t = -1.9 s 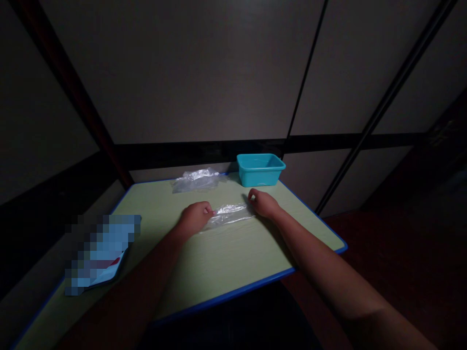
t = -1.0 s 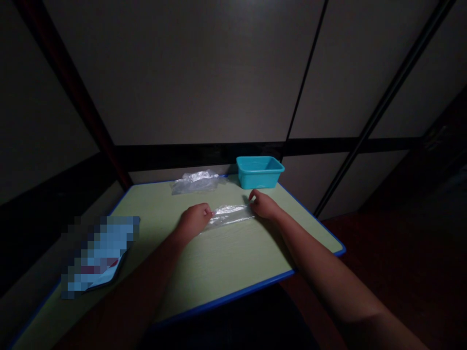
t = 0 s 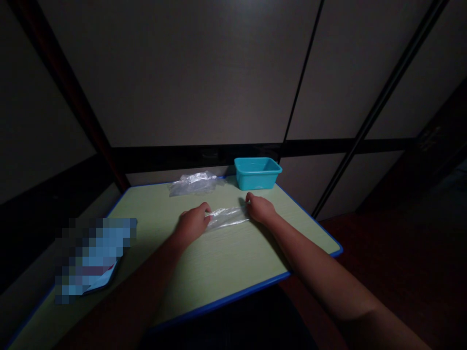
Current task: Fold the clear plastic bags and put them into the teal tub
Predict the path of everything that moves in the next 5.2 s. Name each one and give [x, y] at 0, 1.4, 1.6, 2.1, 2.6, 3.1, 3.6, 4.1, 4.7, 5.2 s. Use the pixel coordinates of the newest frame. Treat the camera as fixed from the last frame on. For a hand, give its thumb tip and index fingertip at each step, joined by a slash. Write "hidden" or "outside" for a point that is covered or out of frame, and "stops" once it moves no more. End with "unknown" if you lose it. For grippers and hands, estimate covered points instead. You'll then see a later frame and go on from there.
clear plastic bag: [225, 218] [224, 219] [226, 218] [209, 220] [207, 221] [205, 220] [206, 220] [201, 221] [198, 221] [213, 221]
left hand: [210, 217]/[210, 214] [210, 216]/[210, 211] [219, 214]/[217, 207] [253, 236]/[243, 209] [251, 233]/[236, 211] [248, 238]/[228, 218] [250, 241]/[237, 216] [244, 234]/[231, 211] [241, 232]/[227, 212] [208, 244]/[207, 236]
right hand: [249, 204]/[248, 202] [236, 211]/[235, 198] [236, 210]/[235, 198] [231, 222]/[231, 202] [232, 217]/[232, 201] [232, 214]/[234, 200] [231, 216]/[234, 200] [233, 216]/[233, 202] [232, 217]/[231, 204] [230, 215]/[233, 200]

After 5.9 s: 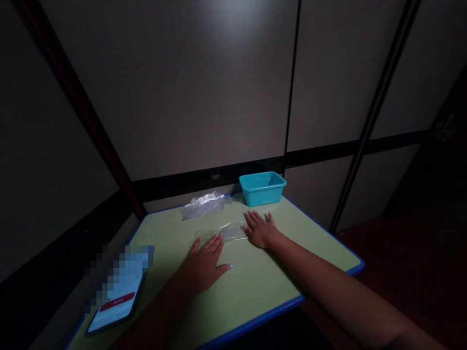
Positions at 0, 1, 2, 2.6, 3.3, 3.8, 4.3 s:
clear plastic bag: [229, 233] [220, 236] [227, 234] [224, 235] [230, 234] stops
left hand: [229, 264]/[227, 241] [193, 245]/[181, 235] [229, 243]/[226, 228] [217, 238]/[203, 226] [229, 248]/[224, 230] [230, 255]/[231, 238] [230, 255]/[228, 233]
right hand: [244, 224]/[245, 212] [246, 226]/[247, 213] [235, 237]/[232, 221] unknown

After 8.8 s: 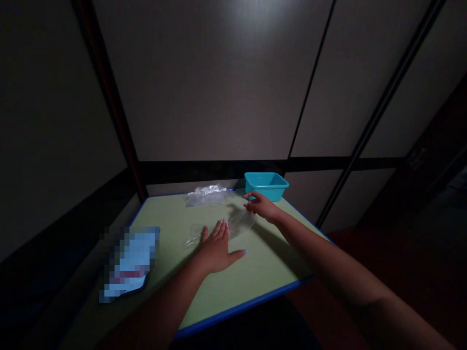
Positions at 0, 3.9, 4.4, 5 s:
clear plastic bag: [233, 226] [216, 229] stops
left hand: [245, 251]/[229, 225] [214, 215]/[219, 218] [217, 226]/[211, 217] [214, 225]/[207, 211]
right hand: [244, 206]/[243, 199] [225, 239]/[216, 220] [231, 239]/[221, 217] [230, 239]/[225, 214]

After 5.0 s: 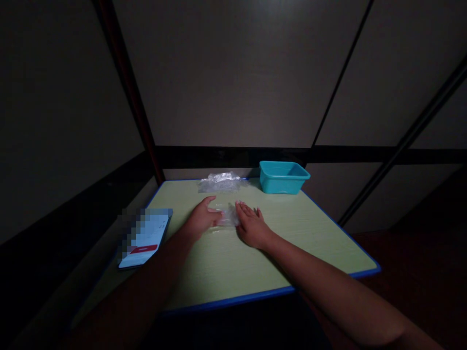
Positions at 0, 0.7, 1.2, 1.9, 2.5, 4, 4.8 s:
clear plastic bag: [225, 218] [223, 220] [223, 222] [224, 226] [225, 227] [227, 228] [225, 232]
left hand: [223, 212]/[217, 198] [222, 214]/[217, 197] [221, 211]/[218, 197] [223, 233]/[227, 220] [221, 238]/[227, 215] [234, 238]/[228, 207] [232, 248]/[224, 212]
right hand: [239, 228]/[236, 203] [242, 229]/[234, 205] [242, 230]/[230, 207] [240, 230]/[229, 208] [241, 229]/[232, 207] [246, 231]/[225, 225] [238, 234]/[223, 225]

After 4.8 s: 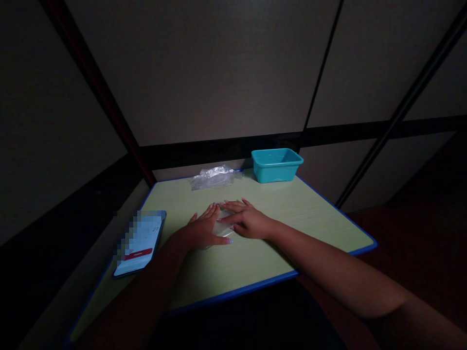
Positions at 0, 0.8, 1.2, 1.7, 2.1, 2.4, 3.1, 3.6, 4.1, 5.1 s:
left hand: [229, 242]/[220, 207] [224, 252]/[222, 207] [224, 252]/[220, 207] [225, 250]/[221, 209] [230, 233]/[220, 202] [229, 248]/[224, 206] [227, 247]/[220, 204] [228, 246]/[220, 204] [250, 241]/[241, 206] [244, 229]/[231, 207]
right hand: [234, 228]/[218, 221] [233, 231]/[217, 225] [234, 230]/[217, 232] [236, 231]/[219, 238] [236, 231]/[226, 239] [237, 231]/[217, 235] [233, 225]/[220, 211] [236, 229]/[222, 214] [235, 228]/[225, 209] [235, 230]/[227, 204]

